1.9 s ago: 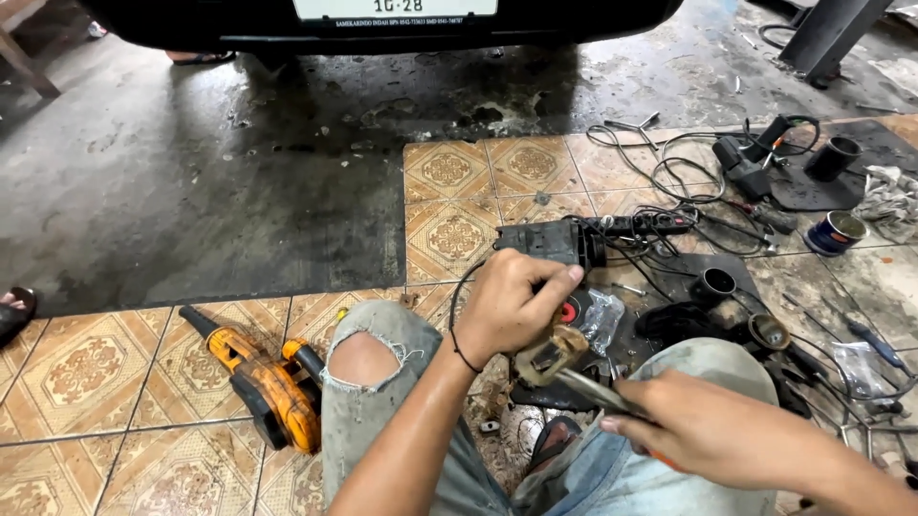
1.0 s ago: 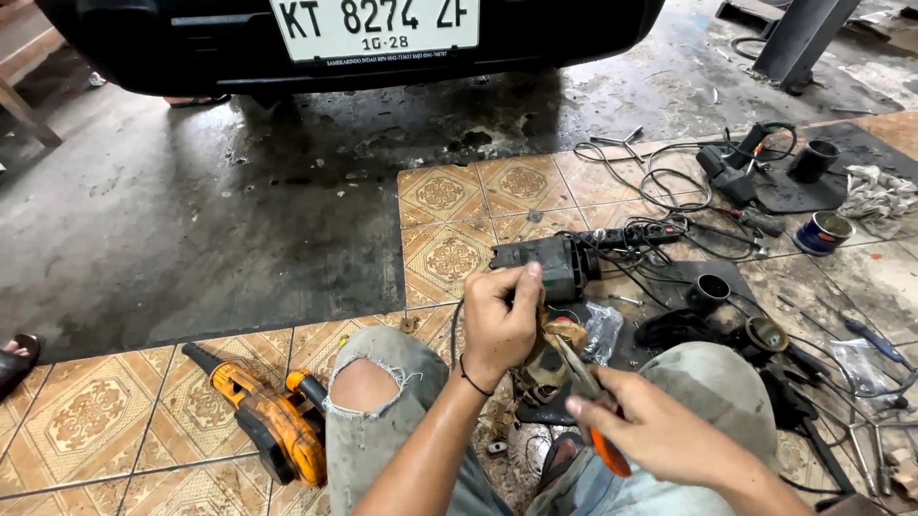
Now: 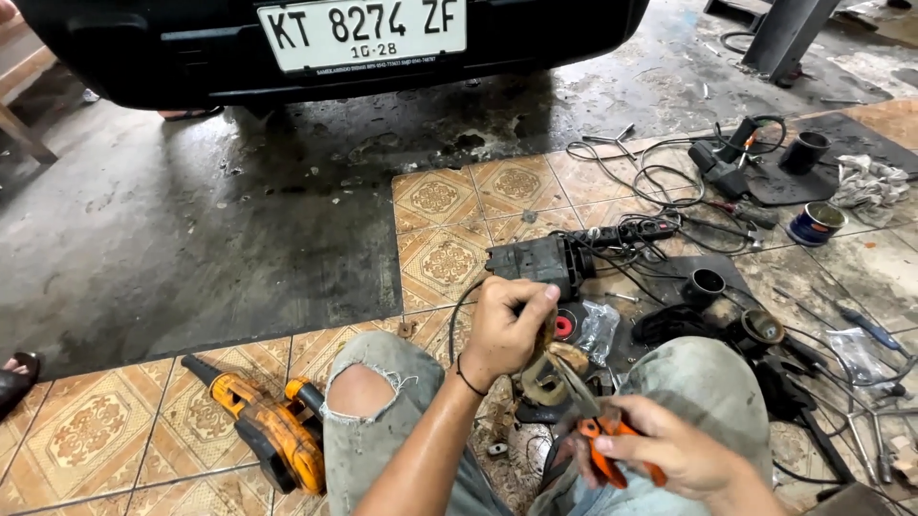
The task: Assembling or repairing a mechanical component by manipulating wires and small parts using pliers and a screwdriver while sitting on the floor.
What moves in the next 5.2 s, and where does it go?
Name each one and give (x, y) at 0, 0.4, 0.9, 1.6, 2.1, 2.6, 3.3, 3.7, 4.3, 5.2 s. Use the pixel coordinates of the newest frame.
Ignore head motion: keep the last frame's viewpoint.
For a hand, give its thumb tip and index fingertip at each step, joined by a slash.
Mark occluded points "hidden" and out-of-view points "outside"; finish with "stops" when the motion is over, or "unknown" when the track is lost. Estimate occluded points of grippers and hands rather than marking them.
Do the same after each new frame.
orange-handled needle-nose pliers: (588, 411) (578, 403) (572, 359) (544, 403) (556, 405) (565, 400) (550, 386) (547, 376) (483, 484) (595, 293)
bundle of tan wrapped wire coils: (549, 373) (547, 369) (533, 336) (545, 335) (528, 330) (541, 342) (543, 329) (542, 337) (462, 270) (507, 329)
left hand: (554, 292)/(546, 329) (552, 291)/(559, 305) (512, 265)/(520, 295) (500, 274)/(513, 311) (492, 270)/(500, 307) (510, 278)/(511, 314) (507, 279)/(511, 304) (513, 286)/(514, 313) (433, 241)/(445, 265) (467, 250)/(479, 290)
right hand: (601, 452)/(571, 429) (568, 441)/(572, 434) (576, 377)/(580, 380) (521, 437)/(531, 448) (535, 444)/(525, 428) (572, 448)/(540, 399) (529, 410)/(537, 429) (530, 403)/(522, 408) (491, 454)/(481, 461) (568, 312)/(566, 308)

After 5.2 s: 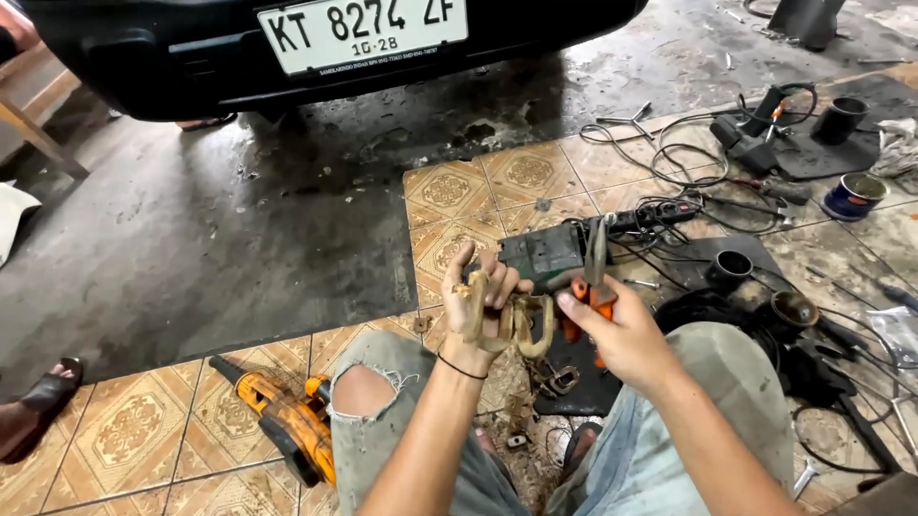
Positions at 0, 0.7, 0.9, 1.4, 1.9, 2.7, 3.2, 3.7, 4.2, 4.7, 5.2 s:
orange-handled needle-nose pliers: (594, 281) (626, 285) (653, 281) (653, 280) (665, 274) (628, 293) (594, 327) (571, 320) (558, 310) (550, 312) (558, 312)
bundle of tan wrapped wire coils: (506, 321) (548, 294) (576, 282) (572, 274) (576, 280) (519, 323) (509, 328) (505, 326) (506, 322) (510, 321) (508, 314)
left hand: (463, 244)/(476, 283) (504, 249)/(516, 244) (584, 288)/(548, 249) (529, 257)/(529, 245) (522, 251)/(536, 247) (536, 276)/(539, 266) (526, 275)/(533, 282) (512, 274)/(508, 278) (506, 270)/(501, 273) (505, 270)/(492, 266) (508, 262)/(503, 263)
right hand: (566, 301)/(565, 297) (574, 297)/(589, 302) (595, 288)/(638, 286) (600, 289)/(637, 276) (621, 284)/(632, 275) (613, 314)/(608, 303) (594, 352)/(576, 303) (575, 346)/(565, 293) (563, 347)/(562, 294) (555, 345)/(555, 302) (554, 331)/(556, 303)

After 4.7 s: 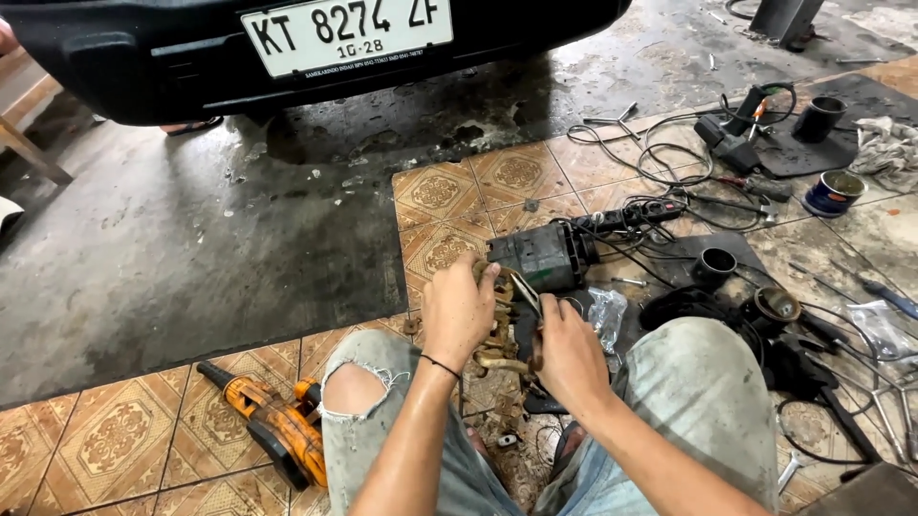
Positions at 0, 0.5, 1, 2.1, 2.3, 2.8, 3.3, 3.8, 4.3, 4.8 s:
orange-handled needle-nose pliers: (539, 310) (547, 309) (516, 346) (538, 309) (545, 306) stops
bundle of tan wrapped wire coils: (498, 318) (496, 312) (455, 276) (469, 318) (469, 317) (486, 298) (492, 287) (494, 292) (514, 301) (518, 303)
left hand: (492, 267)/(480, 263) (495, 260)/(491, 261) (437, 236)/(432, 235) (477, 266)/(474, 262) (476, 266)/(470, 258) (490, 260)/(484, 262) (494, 260)/(486, 256) (499, 257)/(490, 253) (514, 261)/(501, 254) (516, 264)/(504, 254)
right hand: (545, 342)/(544, 299) (542, 328)/(545, 300) (520, 346)/(513, 329) (556, 333)/(538, 279) (556, 333)/(544, 278) (548, 334)/(544, 285) (544, 328)/(545, 285) (546, 328)/(549, 282) (547, 333)/(550, 283) (539, 334)/(551, 291)

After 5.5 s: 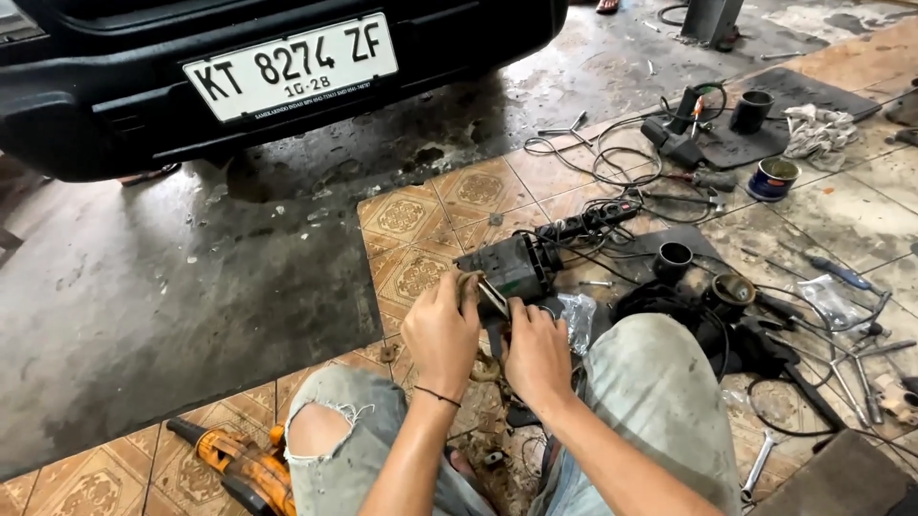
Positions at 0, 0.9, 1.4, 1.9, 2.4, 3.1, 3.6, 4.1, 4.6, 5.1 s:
orange-handled needle-nose pliers: (506, 312) (505, 314) (505, 324) (505, 317) (510, 316) (514, 328) (511, 335) (522, 342) (535, 323) (531, 341)
bundle of tan wrapped wire coils: (478, 322) (474, 320) (467, 312) (455, 306) (475, 318) (473, 326) (475, 328) (474, 319) (468, 318) (431, 364)
left hand: (475, 278)/(462, 278) (472, 277)/(457, 277) (458, 268)/(443, 268) (457, 268)/(445, 268) (477, 277)/(463, 272) (490, 292)/(479, 290) (493, 303)/(484, 298) (485, 290)/(478, 286) (475, 283)/(471, 276) (453, 289)/(480, 297)
right hand: (506, 339)/(513, 303) (502, 342)/(508, 308) (496, 341)/(501, 335) (510, 341)/(508, 296) (509, 341)/(509, 300) (520, 355)/(518, 319) (513, 363)/(517, 325) (520, 364)/(522, 322) (538, 360)/(534, 316) (529, 367)/(510, 320)

